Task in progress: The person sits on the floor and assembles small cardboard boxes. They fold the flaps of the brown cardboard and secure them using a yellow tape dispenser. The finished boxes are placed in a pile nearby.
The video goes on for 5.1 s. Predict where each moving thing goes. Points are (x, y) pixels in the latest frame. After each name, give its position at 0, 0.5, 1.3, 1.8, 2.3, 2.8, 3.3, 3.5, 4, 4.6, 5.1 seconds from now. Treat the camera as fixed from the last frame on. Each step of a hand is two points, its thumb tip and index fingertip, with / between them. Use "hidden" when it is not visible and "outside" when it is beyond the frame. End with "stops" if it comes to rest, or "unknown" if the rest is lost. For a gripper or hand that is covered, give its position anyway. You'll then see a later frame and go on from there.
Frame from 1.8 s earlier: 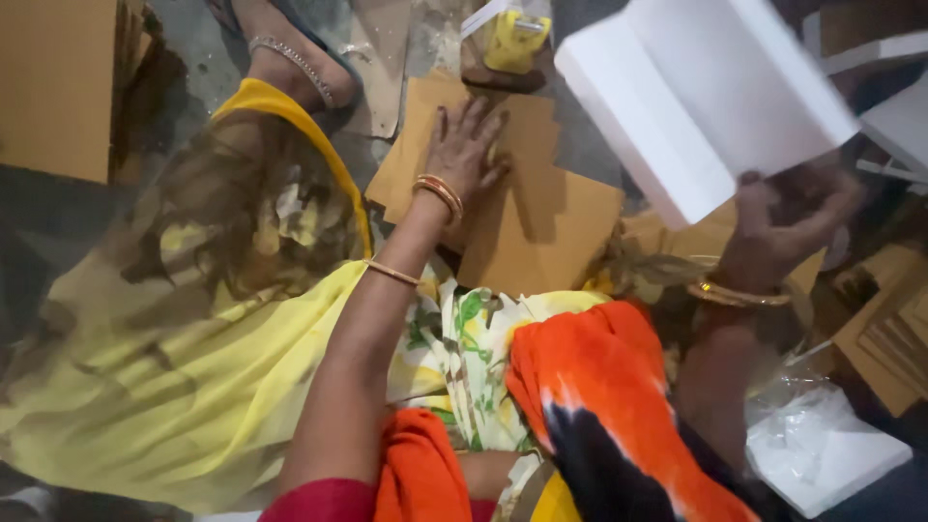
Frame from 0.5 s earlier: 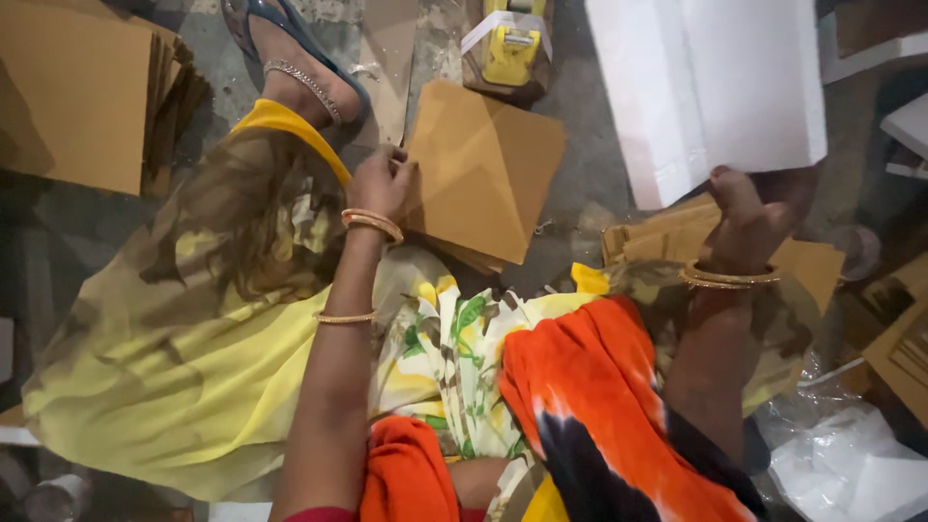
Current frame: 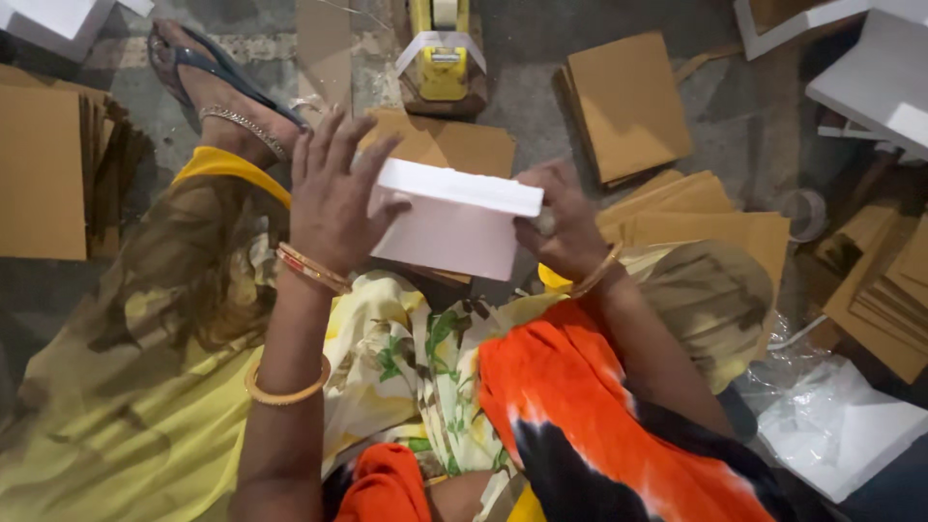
white L-shaped foam piece: (450, 210) (440, 195) (443, 196) (443, 208) (440, 222) (440, 198) (447, 196) (446, 194) (452, 190) (447, 185) (416, 205)
brown cardboard liner sheet: (628, 104) (628, 104) (628, 104) (628, 104) (628, 104) (628, 104) (628, 104) (628, 104) (628, 104) (644, 84) (457, 166)
left hand: (401, 208)/(391, 146) (405, 196)/(396, 165) (409, 196)/(403, 173) (409, 199)/(407, 176) (415, 205)/(423, 145) (416, 194)/(413, 154) (426, 197)/(427, 156) (435, 197)/(427, 159) (437, 194)/(426, 160) (438, 188)/(420, 156) (432, 158)/(420, 145)
right hand: (516, 223)/(517, 188) (627, 124)/(663, 94) (620, 111)/(670, 66) (503, 145)/(493, 124) (469, 169)/(491, 158) (472, 207)/(508, 131) (469, 189)/(493, 139) (477, 192)/(490, 150) (574, 125)/(605, 94) (645, 115)/(647, 98) (488, 230)/(472, 195)

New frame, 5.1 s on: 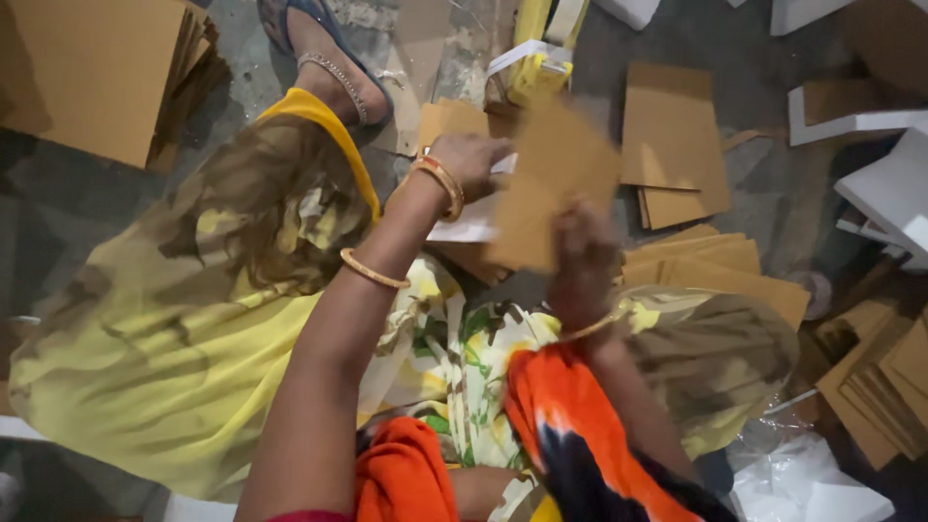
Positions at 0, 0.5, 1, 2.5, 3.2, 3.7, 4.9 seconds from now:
white L-shaped foam piece: (471, 210) (552, 172) (524, 177) (500, 161) (504, 142) stops
brown cardboard liner sheet: (551, 181) (495, 206) (510, 215) (488, 201) (499, 185) (506, 183) (505, 179)
left hand: (500, 171)/(489, 156) (507, 172)/(512, 153) (493, 183)/(502, 162) (457, 176)/(435, 144) (492, 152)/(498, 126) (497, 152)/(499, 130) (492, 144)/(497, 126)
right hand: (555, 247)/(558, 210) (524, 265)/(504, 224) (502, 260)/(496, 221) (533, 183)/(546, 163) (546, 178)/(553, 147) (562, 54)/(560, 58) (574, 115)/(584, 74)

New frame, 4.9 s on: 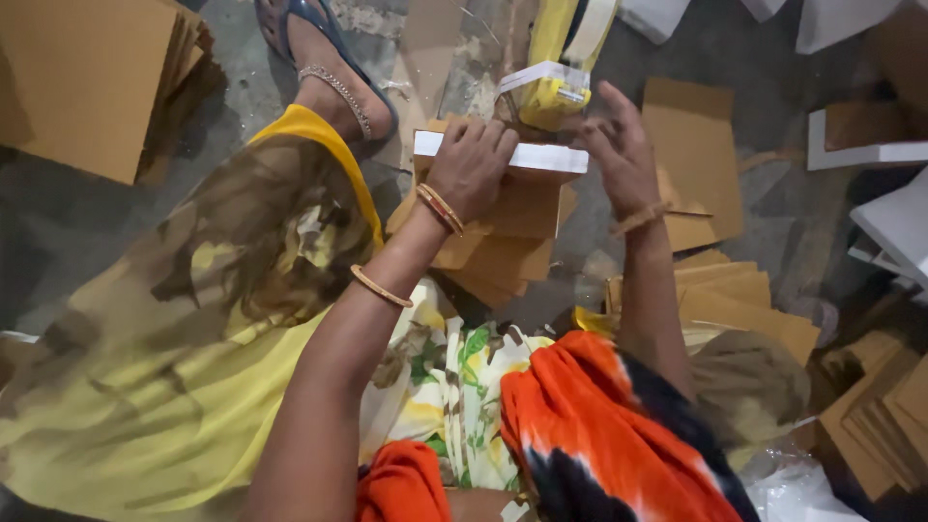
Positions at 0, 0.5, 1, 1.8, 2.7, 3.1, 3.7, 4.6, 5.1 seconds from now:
white L-shaped foam piece: (519, 155) (522, 172) (527, 198) (553, 179) (589, 179) (590, 173) (572, 173) (564, 218) (567, 215)
brown cardboard liner sheet: (515, 203) (515, 221) (516, 244) (532, 220) (572, 220) (575, 215) (558, 219) (551, 260) (551, 256)
left hand: (502, 161)/(508, 143) (503, 180)/(515, 155) (504, 205)/(520, 178) (481, 174)/(495, 149) (512, 163)/(523, 146) (521, 180)/(532, 142) (515, 191)/(524, 147) (500, 225)/(509, 192) (520, 230)/(533, 190)
right hand: (588, 134)/(601, 92) (557, 158)/(588, 91) (564, 189)/(560, 160) (580, 221)/(590, 201) (530, 200)/(528, 192) (527, 200)/(525, 192) (588, 165)/(614, 133) (533, 177)/(532, 140) (534, 182)/(523, 155)

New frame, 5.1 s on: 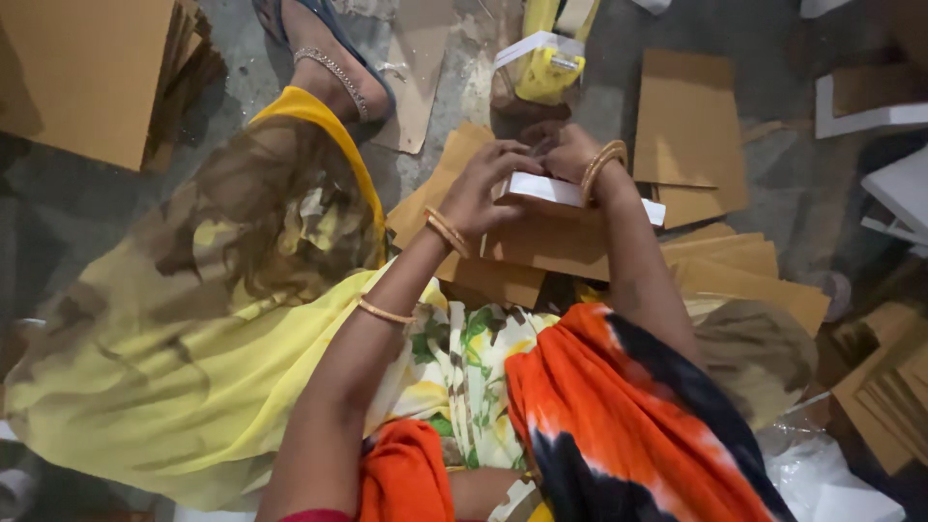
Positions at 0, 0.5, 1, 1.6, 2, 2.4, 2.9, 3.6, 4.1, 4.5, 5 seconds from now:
white L-shaped foam piece: (568, 194) (564, 197) (630, 80) (508, 173) (513, 169) (520, 136) (522, 140) (518, 136) (533, 190) (538, 176) (538, 173)
brown cardboard liner sheet: (554, 236) (556, 241) (628, 156) (510, 218) (508, 214) (512, 187) (514, 191) (514, 188) (519, 227) stops
left hand: (521, 209)/(532, 168) (502, 204)/(512, 177) (542, 184)/(520, 115) (491, 184)/(501, 157) (491, 179)/(503, 149) (502, 146)/(515, 116) (500, 154)/(515, 122) (494, 155)/(514, 120) (512, 189)/(536, 166) (511, 180)/(534, 158) (510, 171)/(538, 143)
right hand: (535, 163)/(524, 138) (537, 157)/(543, 124) (663, 174)/(679, 150) (590, 185)/(596, 165) (584, 49)/(580, 54) (547, 183)/(544, 181) (564, 175)/(585, 151) (553, 105)/(577, 46) (565, 177)/(558, 145) (595, 180)/(603, 153) (561, 195)/(578, 165)

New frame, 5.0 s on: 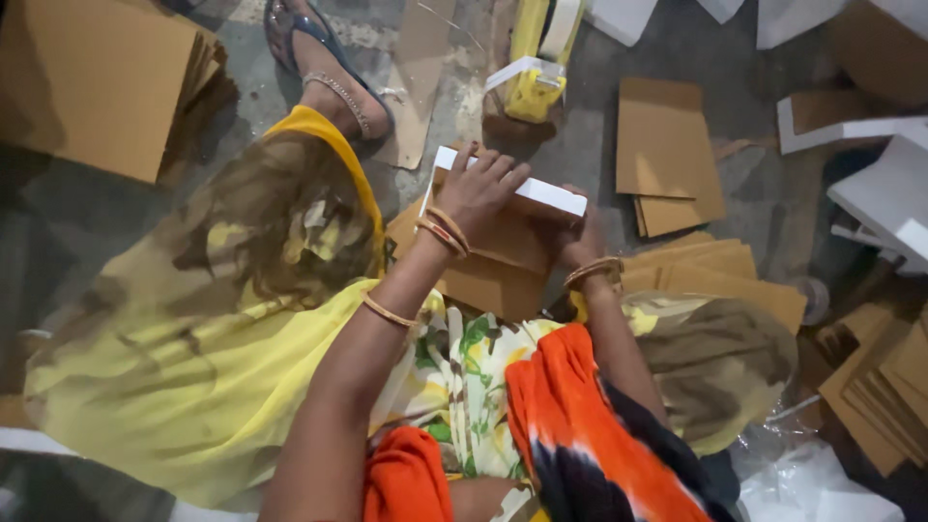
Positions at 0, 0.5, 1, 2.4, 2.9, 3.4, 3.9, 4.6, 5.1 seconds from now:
white L-shaped foam piece: (525, 187) (548, 178) (532, 166) (558, 172) (551, 222) (549, 215) (554, 211) (639, 125) hidden
brown cardboard liner sheet: (510, 232) (529, 221) (529, 216) (543, 218) (539, 257) (539, 251) (544, 251) (628, 180) hidden
left hand: (499, 184)/(523, 158) (472, 176)/(489, 155) (487, 164)/(511, 139) (500, 194)/(509, 151) (495, 233)/(506, 199) (493, 231)/(485, 192) (518, 229)/(522, 193) (486, 208)/(469, 170) (470, 227)/(459, 182)
right hand: (548, 209)/(563, 180) (618, 155)/(609, 138) (546, 166)/(544, 161) (542, 123)/(562, 80) (520, 185)/(523, 143) (515, 190)/(507, 161) (514, 171)/(510, 155) (663, 211)/(687, 194) (444, 226)/(436, 148)

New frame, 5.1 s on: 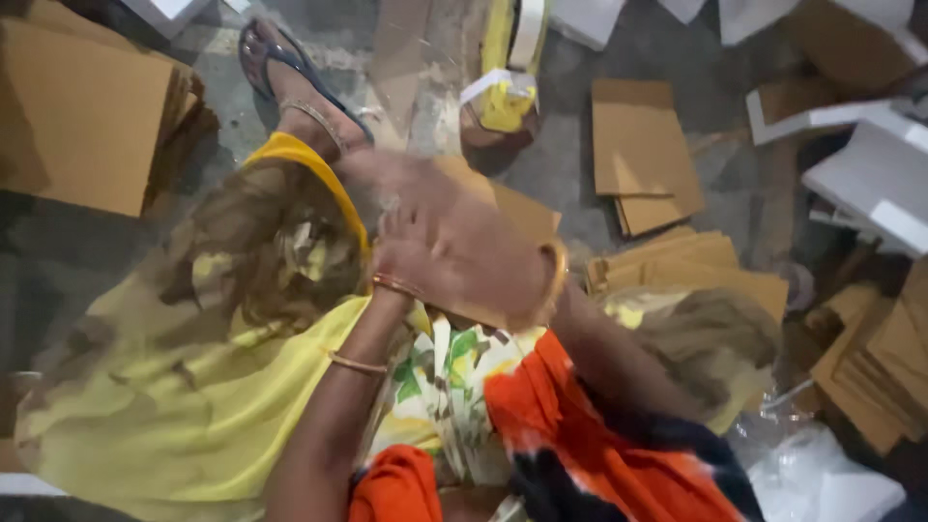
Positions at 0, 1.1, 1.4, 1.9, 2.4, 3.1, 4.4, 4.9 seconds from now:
white L-shaped foam piece: hidden hidden (677, 8) (519, 298) (512, 298) (658, 271) (479, 252) (470, 263)
brown cardboard sheet: (500, 232) (500, 232) (500, 232) (479, 231) (479, 208) (470, 216) (455, 189) (453, 207)
left hand: (447, 243)/(433, 199) (483, 244)/(465, 189) (480, 232)/(463, 182) (449, 219)/(458, 184) (438, 173)/(420, 161) (395, 190)/(389, 185) (411, 208)/(400, 181) (415, 212)/(394, 184)
right hand: (412, 258)/(399, 180) outside (700, 34)/(762, 8) (481, 362)/(463, 315) (477, 362)/(458, 310) (655, 304)/(690, 289) (433, 330)/(421, 282) (434, 320)/(414, 281)

